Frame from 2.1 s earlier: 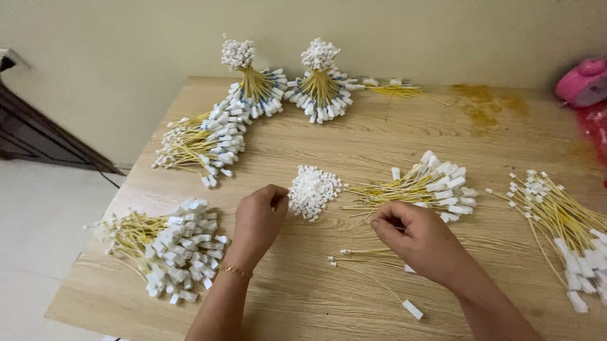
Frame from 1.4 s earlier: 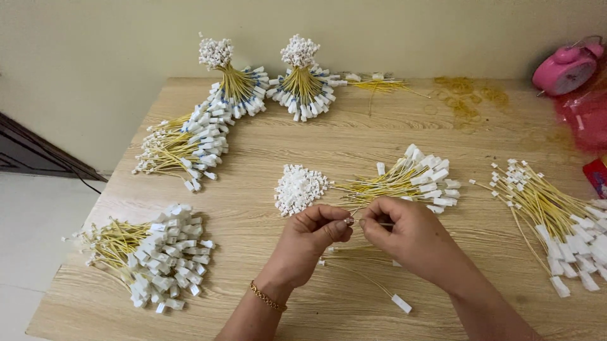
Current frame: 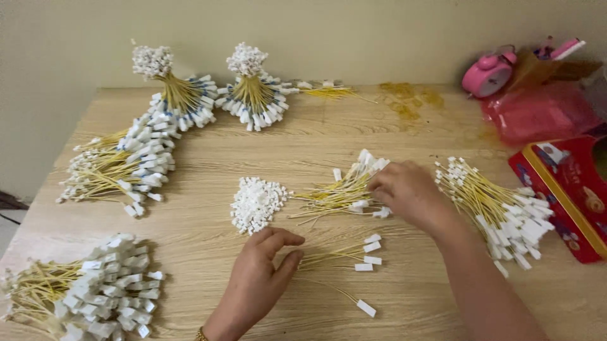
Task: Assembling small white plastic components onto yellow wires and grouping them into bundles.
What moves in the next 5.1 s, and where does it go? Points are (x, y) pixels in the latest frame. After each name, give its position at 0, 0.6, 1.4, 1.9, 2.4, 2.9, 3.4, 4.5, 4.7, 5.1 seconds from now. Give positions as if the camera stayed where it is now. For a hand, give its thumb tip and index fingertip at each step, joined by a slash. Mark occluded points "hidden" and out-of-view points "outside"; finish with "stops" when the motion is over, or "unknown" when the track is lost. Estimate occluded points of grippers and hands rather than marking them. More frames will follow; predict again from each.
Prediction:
yellow wire with white plug: (337, 206) (337, 210) (338, 239) (335, 237) (346, 226) (339, 233) (341, 236) stops
left hand: (299, 254)/(300, 242) (339, 232)/(328, 205) (307, 244)/(312, 241) (300, 237)/(307, 237) (233, 227)/(230, 220) (263, 233)/(258, 232) (297, 238)/(299, 231) (301, 242)/(306, 233) stops
right hand: (376, 192)/(373, 187) (369, 217)/(371, 203) (316, 245)/(317, 234) (315, 238)/(317, 237) (326, 231)/(328, 229) (320, 237)/(321, 235) (321, 238)/(323, 239) (319, 243)/(322, 234) stops

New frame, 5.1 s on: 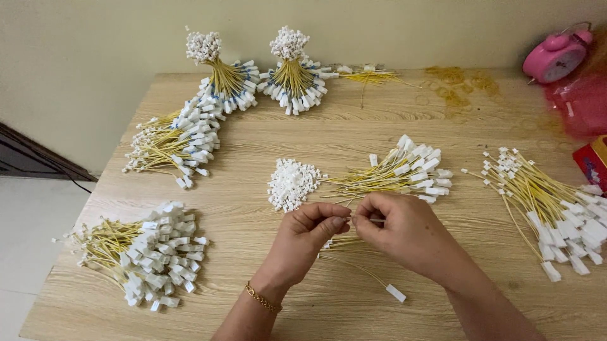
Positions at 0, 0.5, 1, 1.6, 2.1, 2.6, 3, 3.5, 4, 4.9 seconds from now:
yellow wire with white plug: (377, 220) (368, 234) (368, 234) hidden hidden hidden hidden hidden hidden hidden
yellow wire with white plug: hidden hidden (367, 195) (379, 198) (372, 213) (360, 217) (365, 223) (371, 215) (368, 218) (365, 219)
left hand: (338, 220)/(344, 213) (332, 232)/(336, 222) (337, 230)/(338, 218) (367, 206)/(362, 185) (333, 220)/(335, 221) (338, 224)/(339, 221) (337, 226)/(337, 227) (278, 218)/(278, 211) (302, 212)/(295, 210) (331, 220)/(335, 221)
right hand: (353, 221)/(359, 217) (375, 220)/(378, 217) (390, 206)/(394, 192) (386, 207)/(391, 194) (401, 222)/(409, 201) (350, 219)/(347, 218) (349, 226)/(346, 225) (352, 217)/(352, 220) (349, 219)/(350, 225) (345, 222)/(344, 224)

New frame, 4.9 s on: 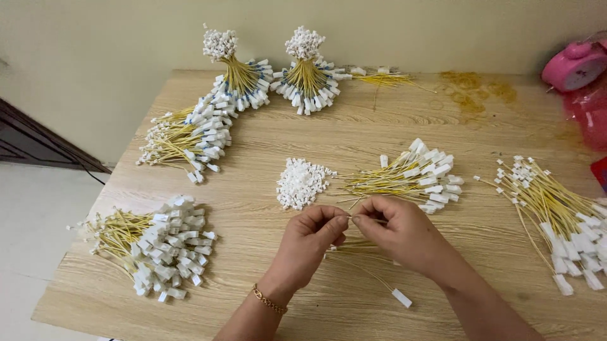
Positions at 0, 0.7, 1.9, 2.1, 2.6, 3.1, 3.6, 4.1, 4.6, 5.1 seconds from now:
yellow wire with white plug: (377, 220) (380, 223) (375, 228) (378, 228) (382, 230) (363, 219) (365, 226) (370, 228) (379, 237) hidden
yellow wire with white plug: hidden hidden hidden hidden hidden hidden hidden hidden (390, 201) (410, 230)
small white plastic connector: (346, 217) (345, 220) (350, 225) (351, 226) (355, 224) (349, 217) (352, 221) (355, 225) hidden hidden
left hand: (343, 220)/(346, 221) (337, 222)/(341, 214) (348, 233)/(351, 228) (343, 230)/(348, 224) (349, 226)/(353, 221) (341, 219)/(346, 213) (345, 223)/(349, 219) (348, 228)/(351, 223) (342, 238)/(347, 225) (402, 233)/(398, 220)
right hand: (357, 221)/(355, 224) (360, 225)/(359, 224) (358, 228)/(359, 228) (359, 229)/(358, 227) (361, 231)/(359, 234) (364, 225)/(368, 214) (365, 231)/(372, 223) (364, 234)/(371, 224) (419, 214)/(427, 204) (422, 242)/(431, 225)

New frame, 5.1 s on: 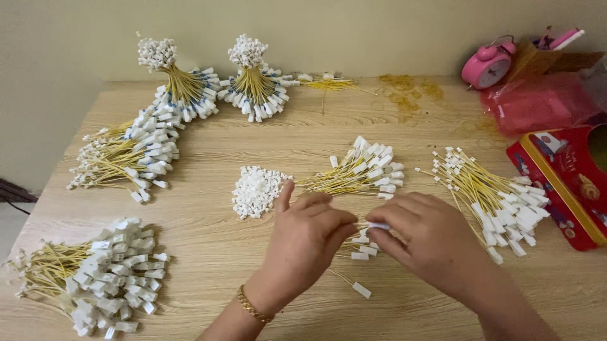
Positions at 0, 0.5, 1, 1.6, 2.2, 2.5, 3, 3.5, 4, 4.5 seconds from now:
yellow wire with white plug: (358, 224) (337, 222) (333, 223) (330, 233) (346, 198) (350, 198) (344, 205) (343, 211) (344, 215) (343, 218)
left hand: (351, 227)/(347, 216) (308, 233)/(308, 231) (303, 233)/(307, 228) (298, 234)/(294, 235) (290, 176)/(289, 173) (292, 178)/(289, 177) (312, 214)/(314, 208) (307, 214)/(314, 212) (304, 216)/(310, 211) (307, 219)/(314, 213)
right hand: (370, 234)/(377, 217) (346, 226)/(344, 205) (317, 226)/(317, 223) (313, 236)/(314, 232) (332, 204)/(330, 204) (336, 200)/(333, 204) (328, 209)/(328, 213) (325, 214)/(325, 216) (327, 218)/(329, 217) (324, 223)/(326, 216)

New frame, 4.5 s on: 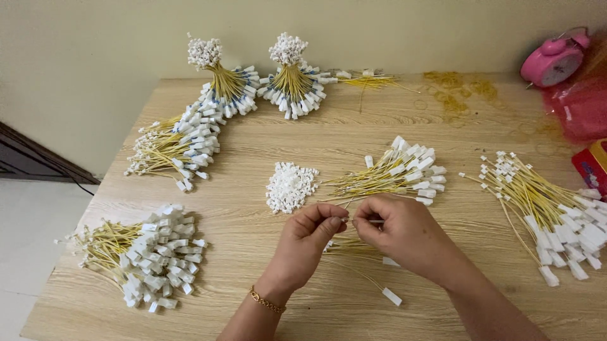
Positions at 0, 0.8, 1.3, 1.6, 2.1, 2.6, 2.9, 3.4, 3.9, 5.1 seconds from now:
yellow wire with white plug: hidden hidden (378, 185) (383, 179) (396, 217) (364, 219) (371, 217) (369, 218) (366, 217) (380, 210)
left hand: (337, 219)/(344, 214) (328, 228)/(331, 223) (349, 235)/(352, 227) (357, 223)/(354, 205) (363, 226)/(364, 225) (340, 223)/(341, 225) (326, 216)/(337, 214) (331, 220)/(336, 218) (315, 205)/(317, 201) (334, 210)/(339, 202)
right hand: (355, 224)/(356, 218) (431, 186)/(431, 179) (408, 190)/(411, 181) (414, 185)/(419, 176) (429, 225)/(429, 203) (363, 226)/(364, 203) (350, 220)/(352, 217) (350, 220)/(347, 221) (346, 223)/(349, 223) (361, 213)/(367, 217)

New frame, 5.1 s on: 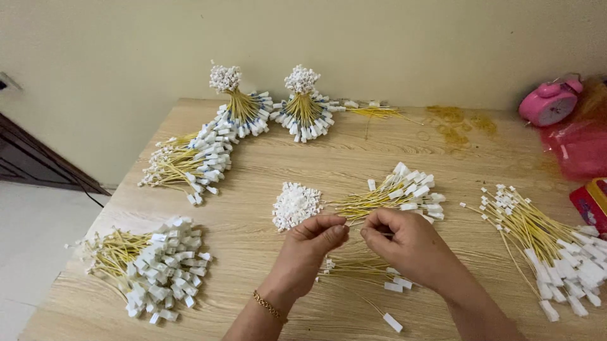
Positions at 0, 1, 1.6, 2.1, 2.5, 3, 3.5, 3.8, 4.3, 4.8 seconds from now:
yellow wire with white plug: (383, 232) (380, 236) (380, 236) (378, 236) (376, 238) (366, 255) hidden hidden hidden hidden
yellow wire with white plug: hidden hidden hidden hidden hidden hidden (377, 209) (385, 217) (379, 227) (367, 234)
left hand: (338, 230)/(343, 222) (339, 235)/(344, 228) (343, 238)/(347, 232) (344, 238)/(348, 232) (346, 238)/(351, 234) (329, 253)/(333, 241) (351, 252)/(352, 235) (381, 229)/(376, 206) (335, 243)/(337, 242) (337, 239)/(339, 234)
right hand: (365, 234)/(370, 239) (362, 239)/(367, 241) (361, 239)/(366, 238) (361, 237)/(364, 238) (358, 239)/(360, 239) (415, 216)/(416, 215) (410, 206)/(412, 197) (410, 225)/(413, 217) (433, 226)/(439, 218) (346, 237)/(348, 230)

